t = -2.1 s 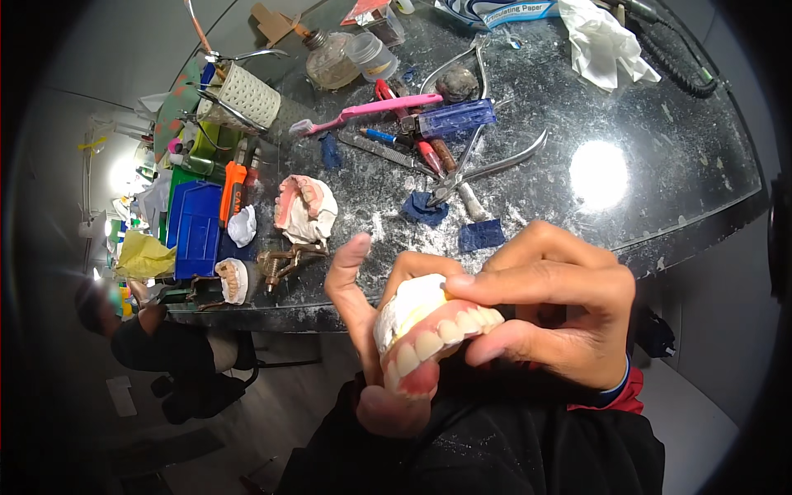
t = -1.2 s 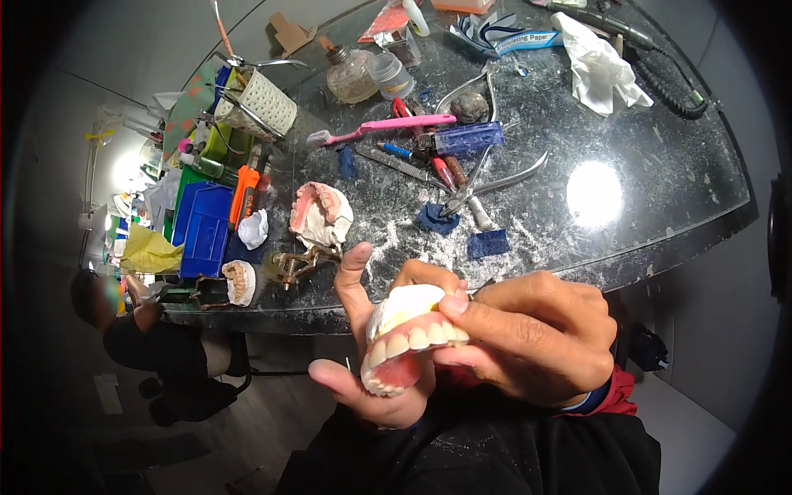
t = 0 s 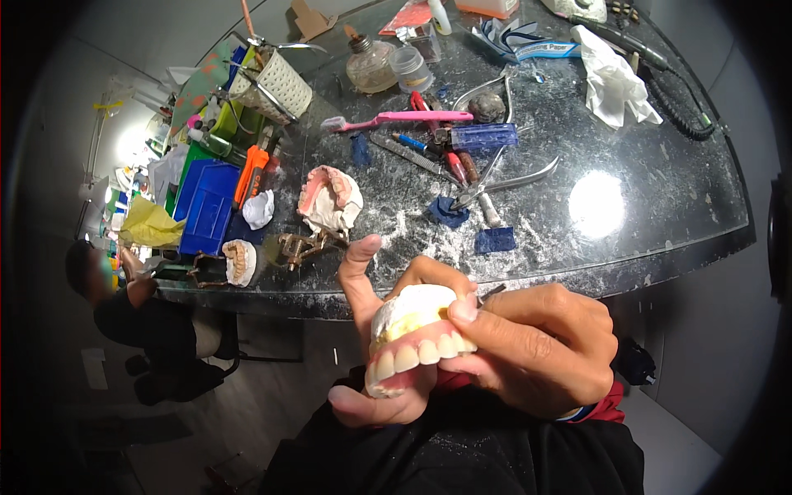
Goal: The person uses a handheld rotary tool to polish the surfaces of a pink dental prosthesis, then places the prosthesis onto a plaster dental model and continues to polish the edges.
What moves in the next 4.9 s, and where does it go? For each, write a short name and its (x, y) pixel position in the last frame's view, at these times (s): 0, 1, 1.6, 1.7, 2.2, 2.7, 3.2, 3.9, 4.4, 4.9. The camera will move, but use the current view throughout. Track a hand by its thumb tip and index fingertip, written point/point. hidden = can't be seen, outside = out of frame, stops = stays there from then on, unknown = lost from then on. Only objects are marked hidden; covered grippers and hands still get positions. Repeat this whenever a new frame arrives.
pink upper denture: (415, 356) (402, 343) (475, 330) (483, 332) (496, 308) (356, 219) (360, 170) (263, 95) (276, 118) (274, 101)
yellow plaster dental model with brass hinge: (411, 311) (419, 296) (396, 210) (397, 203) stops
rotary handpiece with pink bit: (626, 45) (626, 45) (626, 45) (626, 45) (626, 45) (607, 18) (599, 10) outside hidden hidden
left hand: (305, 399)/(363, 229) (320, 339)/(383, 236) (383, 210)/(370, 182) (399, 204)/(367, 175) (447, 299)/(416, 218) (314, 212)/(421, 122) (343, 166)/(408, 98) (238, 106)/(236, 79) (245, 145)/(230, 114) (264, 122)/(246, 101)
right hand: (445, 353)/(458, 310) (432, 353)/(456, 299) (498, 330)/(535, 274) (505, 335)/(544, 281) (524, 298)/(547, 257) (617, 18)/(617, 9) (617, 30)/(606, 6) outside (596, 22)/(601, 9) (562, 39)/(549, 25)

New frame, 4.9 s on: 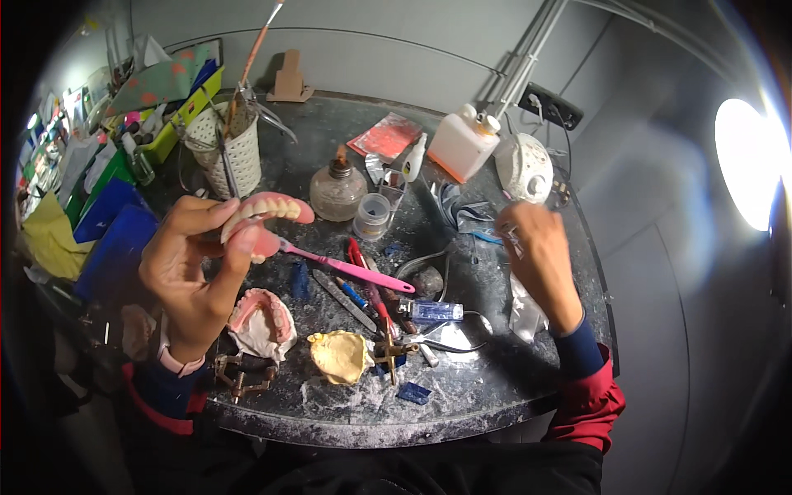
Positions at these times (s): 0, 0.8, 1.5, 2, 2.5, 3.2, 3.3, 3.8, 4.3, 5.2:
pink upper denture: (264, 223) (251, 190) (250, 196) (326, 276) (437, 367) (471, 368) (477, 367) (484, 364) (482, 363) (479, 361)
rotary handpiece with pink bit: hidden (518, 253) (518, 253) (539, 234) (564, 215) (500, 358) (501, 356) (499, 361) (495, 365) (494, 367)
dark grey spirit lamp cap: (427, 280) (367, 139) (342, 159) stops
left hand: (242, 237)/(234, 205) (237, 215)/(224, 190) (237, 222)/(220, 198) (286, 267)/(291, 237) (407, 353)/(443, 301) (442, 378)/(429, 331) (441, 383)/(429, 343) (446, 386)/(439, 355) unknown
right hand: (511, 235)/(507, 220) (373, 149)/(386, 135) (367, 164)/(364, 136) (539, 241)/(545, 217) (547, 235)/(567, 176) (461, 364)/(534, 339) (460, 365)/(532, 338) (459, 370)/(512, 334) (463, 371)/(503, 329) (454, 367)/(496, 327)

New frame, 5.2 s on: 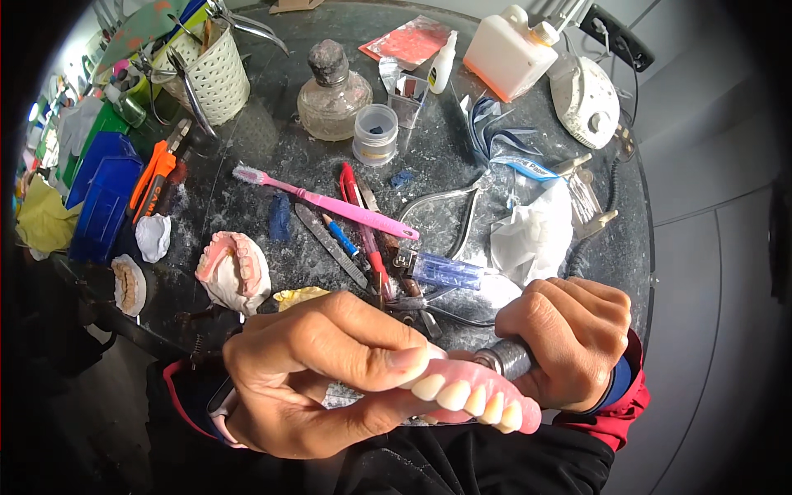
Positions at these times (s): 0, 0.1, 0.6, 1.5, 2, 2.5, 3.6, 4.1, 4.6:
pink upper denture: (473, 395) (473, 387) (477, 399) (469, 394) (467, 391) (465, 399) (464, 393) (439, 342) (425, 342)
rotary handpiece with pink bit: (507, 359) (507, 355) (512, 357) (502, 354) (504, 346) (500, 351) (502, 342) (537, 228) (558, 294)
left hand: (415, 399)/(404, 368) (417, 398)/(402, 367) (433, 409)/(413, 375) (431, 406)/(406, 370) (428, 406)/(411, 369) (422, 400)/(407, 362) (425, 398)/(409, 367) (403, 367)/(373, 338) (422, 375)/(389, 339)
right hand: (445, 374)/(519, 323) (444, 373)/(518, 322) (449, 368)/(528, 327) (444, 376)/(523, 327) (445, 368)/(526, 325) (445, 370)/(527, 328) (446, 367)/(518, 316) (484, 236)/(544, 239) (474, 344)/(474, 282)

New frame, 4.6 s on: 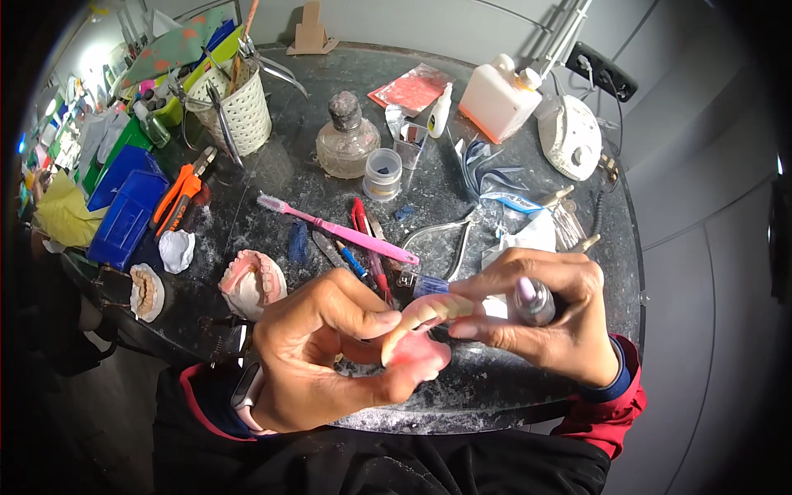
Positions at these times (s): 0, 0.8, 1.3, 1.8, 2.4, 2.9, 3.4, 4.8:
pink upper denture: (421, 337) (468, 353) (445, 318) (421, 311) (407, 312) (396, 307) (394, 307) (466, 327)
rotary handpiece with pink bit: (533, 301) (524, 276) (540, 360) (463, 349) (452, 348) (444, 347) (454, 351) hidden
left hand: (419, 364)/(392, 330) (428, 371)/(423, 318) (408, 365)/(393, 304) (402, 344)/(374, 294) (398, 340)/(356, 289) (400, 341)/(349, 287) (409, 345)/(348, 290) (402, 368)/(406, 370)
right hand: (462, 341)/(460, 289) (473, 312)/(456, 290) (458, 420)/(525, 340) (413, 374)/(511, 350) (411, 357)/(502, 342) (415, 351)/(504, 347) (417, 367)/(514, 353) (428, 378)/(495, 330)

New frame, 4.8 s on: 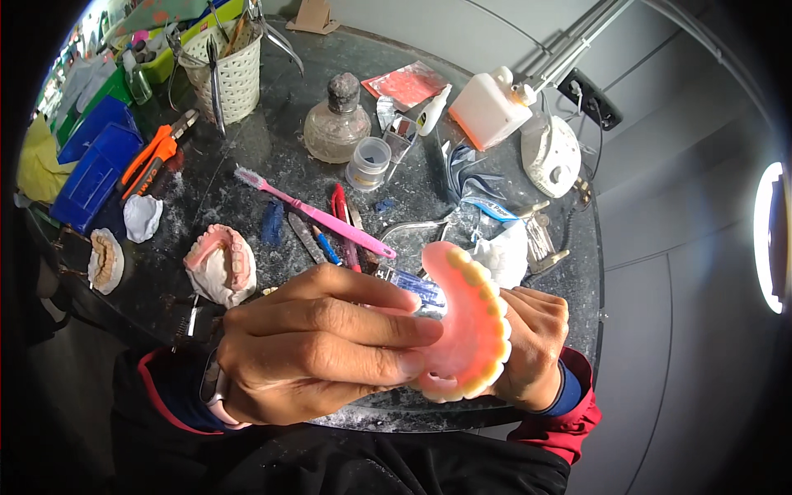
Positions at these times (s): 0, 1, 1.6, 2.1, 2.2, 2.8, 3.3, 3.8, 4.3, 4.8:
pink upper denture: (463, 324) (476, 335) (484, 350) (494, 375) (494, 371) (490, 375) (494, 389) (490, 406) (487, 395) (409, 302)
left hand: (390, 363)/(405, 366) (415, 368)/(394, 335) (421, 391)/(402, 371) (422, 398)/(407, 399) (422, 394)/(404, 398) (419, 397)/(412, 401) (408, 399)/(402, 406) (420, 410)/(393, 412) (404, 407)/(395, 410) (392, 360)/(414, 356)
right hand: (410, 375)/(478, 331) (425, 374)/(468, 306) (414, 380)/(472, 325) (415, 395)/(482, 338) (418, 395)/(488, 339) (451, 343)/(495, 340) (452, 352)/(505, 344) (467, 371)/(504, 349) (451, 352)/(521, 310) (444, 383)/(464, 321)

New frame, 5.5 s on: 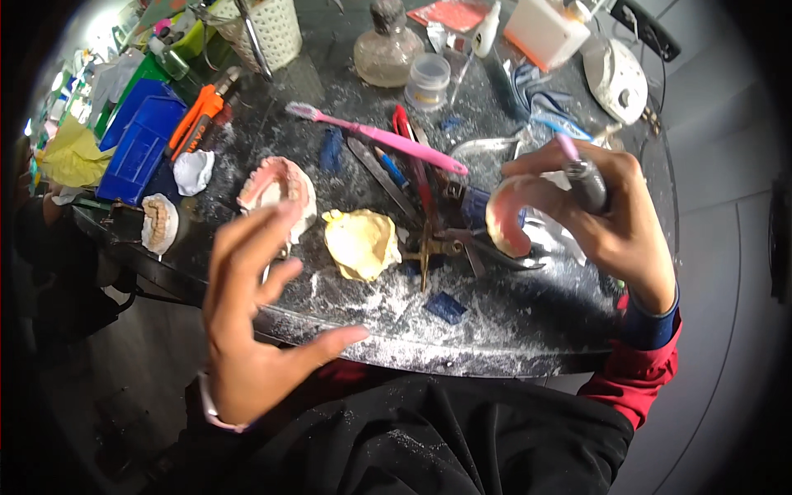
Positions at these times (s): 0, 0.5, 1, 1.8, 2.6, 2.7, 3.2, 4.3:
pink upper denture: (514, 217) (531, 286) (526, 304) (522, 312) stops
rotary handpiece with pink bit: (587, 183) (543, 232) (544, 248) (518, 293) (580, 229) (587, 220) (619, 178) (619, 178)
crumpled blue articulating paper piece: (422, 264) (422, 264) (416, 288) (419, 305) (357, 322) (352, 330) (371, 346) (489, 345)
left hand: (362, 338)/(288, 220) (403, 288)/(406, 264) (392, 302)/(388, 296) (395, 318)/(404, 299) (342, 324)/(328, 304) (336, 333)/(316, 310) (367, 347)/(339, 298) (441, 320)/(434, 304)
right hand: (541, 197)/(526, 165) (535, 259)/(528, 235) (540, 279)/(536, 240) (510, 310)/(498, 274) (581, 121)/(617, 92) (595, 118)/(630, 91) (393, 364)/(386, 320) (516, 331)/(513, 317)

